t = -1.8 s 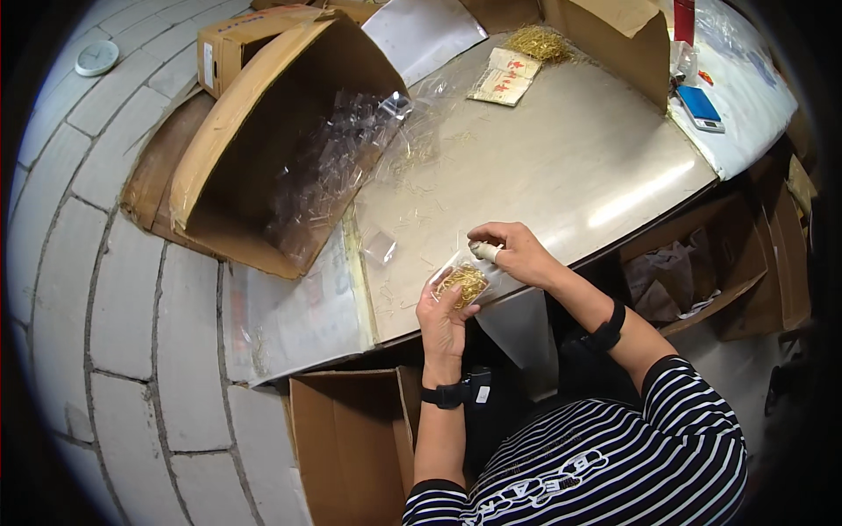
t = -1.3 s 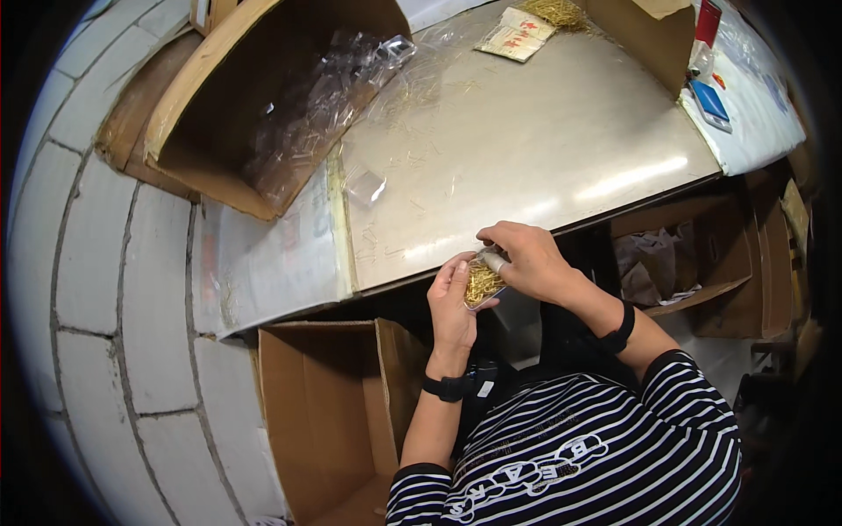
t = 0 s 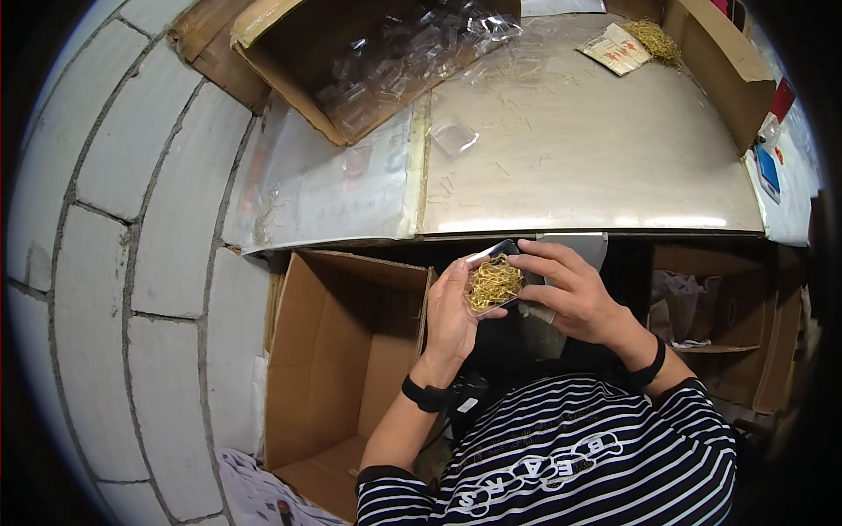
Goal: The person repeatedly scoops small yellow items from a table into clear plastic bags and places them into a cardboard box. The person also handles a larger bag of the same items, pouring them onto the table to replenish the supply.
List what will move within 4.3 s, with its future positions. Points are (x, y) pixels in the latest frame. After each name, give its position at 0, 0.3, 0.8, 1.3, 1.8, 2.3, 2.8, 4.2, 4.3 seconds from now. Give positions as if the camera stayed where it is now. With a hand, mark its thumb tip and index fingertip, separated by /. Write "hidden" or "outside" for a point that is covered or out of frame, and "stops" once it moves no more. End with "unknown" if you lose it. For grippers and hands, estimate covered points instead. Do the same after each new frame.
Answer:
clear plastic case of gold pins: (493, 280) (506, 287) (517, 292) (332, 316) (410, 337) hidden hidden hidden hidden
left hand: (457, 262)/(483, 256) (472, 268)/(495, 262) (482, 271)/(506, 268) (304, 319)/(321, 309) (399, 338)/(399, 334) (414, 337)/(414, 336) (343, 325)/(346, 319) (518, 148)/(511, 132) (536, 144)/(527, 126)
right hand: (531, 309)/(528, 290) (541, 307)/(539, 294) (557, 298)/(551, 276) (644, 205)/(639, 188) (674, 188)/(670, 172) (656, 202)/(652, 183) (580, 110)/(574, 102) (584, 126)/(587, 120) (574, 119)/(579, 114)

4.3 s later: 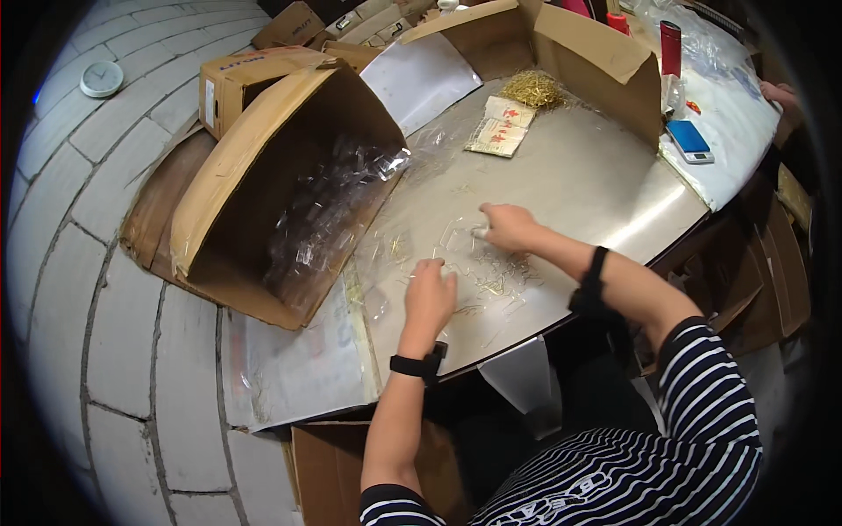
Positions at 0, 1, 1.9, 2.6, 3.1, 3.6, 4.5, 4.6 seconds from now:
clear plastic case for gold pins: (463, 242) (511, 328) (541, 422) (544, 415) (544, 417) (542, 417) (534, 414) (533, 415)
left hand: (452, 278)/(440, 263) (494, 321)/(489, 296) (513, 400)/(519, 388) (524, 386)/(542, 385) (523, 396)/(540, 392) (522, 397)/(540, 395) (520, 400)/(530, 397) (515, 399)/(527, 396)
right hand: (481, 232)/(487, 221) (520, 308)/(511, 302) (462, 301)/(459, 285) (473, 314)/(451, 294) (520, 365)/(498, 347) (561, 405)/(542, 395) (437, 294)/(420, 289) (451, 296)/(433, 291)

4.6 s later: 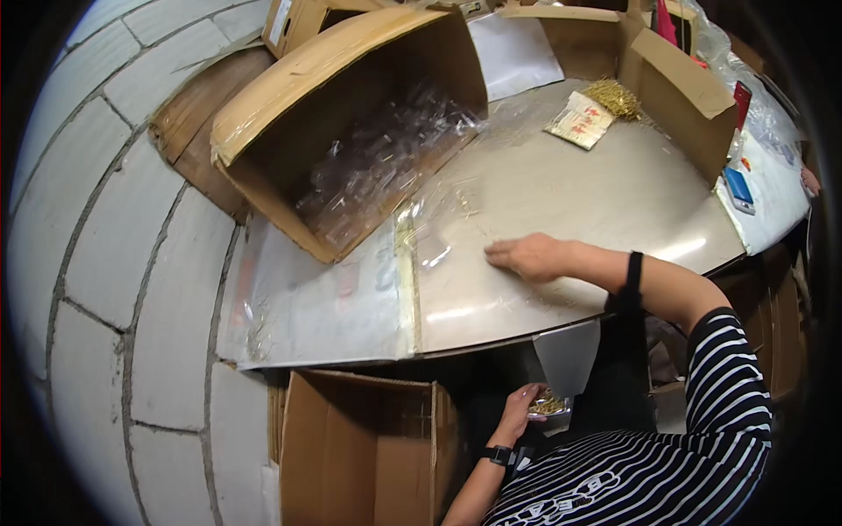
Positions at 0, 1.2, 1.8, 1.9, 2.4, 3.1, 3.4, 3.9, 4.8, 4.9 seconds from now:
clear plastic case for gold pins: (549, 406) (547, 412) (555, 405) (561, 402) (564, 403) (549, 411) (551, 410) (553, 409) (549, 385) (552, 383)
left hand: (535, 386)/(546, 387) (531, 391)/(542, 393) (536, 380)/(550, 383) (541, 377)/(556, 379) (545, 384)/(560, 386) (529, 389)/(548, 387) (531, 386)/(551, 383) (533, 393)/(551, 383) (527, 390)/(538, 365) (535, 394)/(540, 365)
right hand: (510, 262)/(491, 254) (560, 235)/(547, 208) (536, 286)/(527, 258) (536, 295)/(525, 267) (606, 388)/(595, 375) (568, 410)/(562, 385) (570, 420)/(559, 403) (573, 412)/(564, 381) (591, 366)/(585, 344) (585, 365)/(577, 345)

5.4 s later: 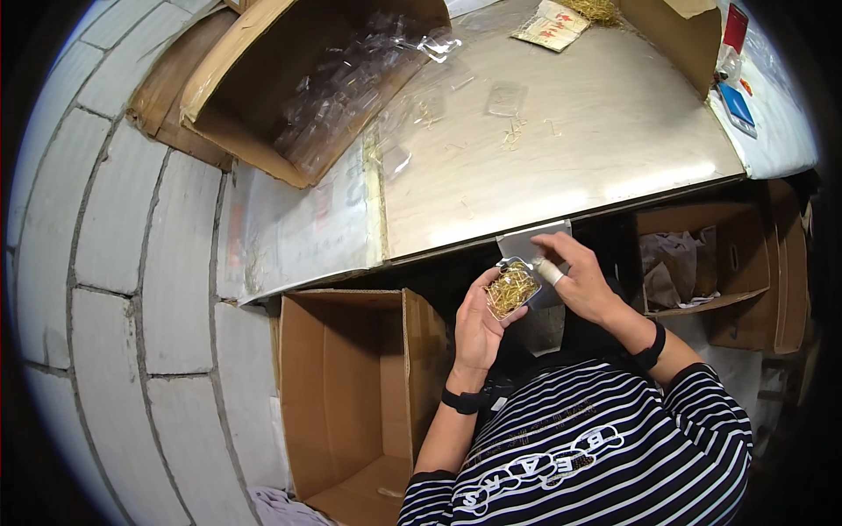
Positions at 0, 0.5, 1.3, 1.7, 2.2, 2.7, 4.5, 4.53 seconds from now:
clear plastic case for gold pins: (510, 288) (504, 281) (498, 283) (502, 295) (492, 306) (390, 323) hidden hidden
left hand: (488, 292)/(497, 270) (489, 298)/(495, 265) (468, 289)/(488, 269) (469, 289)/(495, 273) (462, 287)/(487, 273) (361, 320)/(375, 308) (406, 359)/(409, 358) (406, 359)/(409, 358)
right hand: (542, 268)/(536, 241) (537, 283)/(530, 258) (503, 300)/(507, 293) (515, 279)/(509, 258) (515, 312)/(495, 289) (553, 256)/(534, 239) (612, 203)/(613, 172) (616, 203)/(617, 175)

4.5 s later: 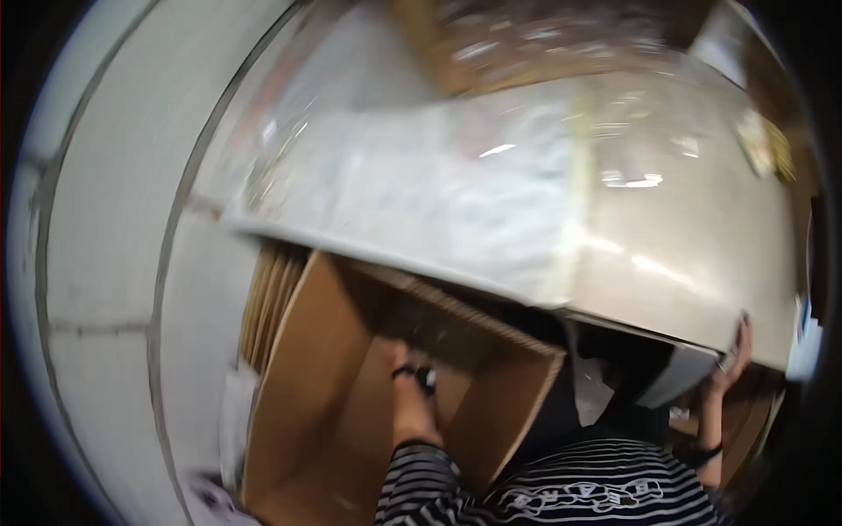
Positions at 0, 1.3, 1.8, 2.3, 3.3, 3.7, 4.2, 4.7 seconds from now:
folded newspaper packet: (755, 142) (732, 147) (750, 185) (741, 182) (771, 141) (776, 174) (758, 163) (760, 156)
clump of gold pins: (781, 154) (783, 181) (804, 240) (791, 257) (812, 267) stops
left hand: (393, 339)/(396, 338) (636, 282)/(644, 258) (677, 248)/(688, 214) (714, 226)/(731, 182) (755, 113)/(761, 116) (769, 130)/(773, 129) (754, 110)/(756, 109) (766, 126)/(770, 129)
right hand: (733, 342)/(744, 319) (757, 207)/(762, 181) (788, 227)/(783, 224) (774, 247)/(768, 249) (765, 181)/(767, 180) (773, 186)/(769, 175) (778, 183)/(776, 178) (760, 181)/(754, 166)

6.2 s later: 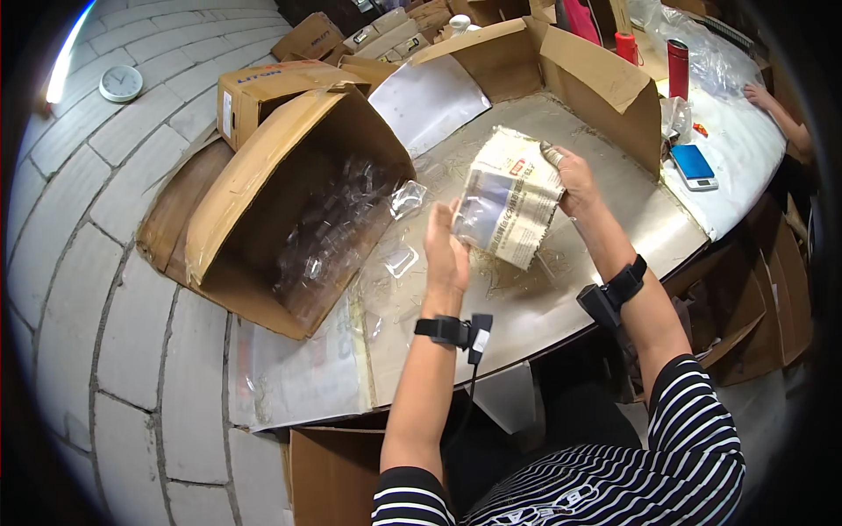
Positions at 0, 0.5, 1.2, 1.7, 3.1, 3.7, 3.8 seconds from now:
empty clear plastic case: (418, 326) (418, 326) (441, 320) (435, 341) stops
folded newspaper packet: (508, 197) (483, 170) (528, 204) (512, 208) (519, 114) (475, 107) (482, 98)
clump of gold pins: (508, 237) (508, 237) (508, 237) (494, 236) (460, 163) (438, 181) (427, 162)
left hand: (431, 205)/(439, 198) (499, 240)/(492, 227) (423, 316)/(426, 312) (421, 335)/(421, 331) (430, 331)/(428, 327) stops
right hand: (539, 149)/(528, 147) (530, 155)/(508, 151) (570, 170)/(572, 172) (519, 212)/(535, 210) (528, 121)/(522, 121) (487, 111)/(484, 113) (486, 109)/(484, 110)

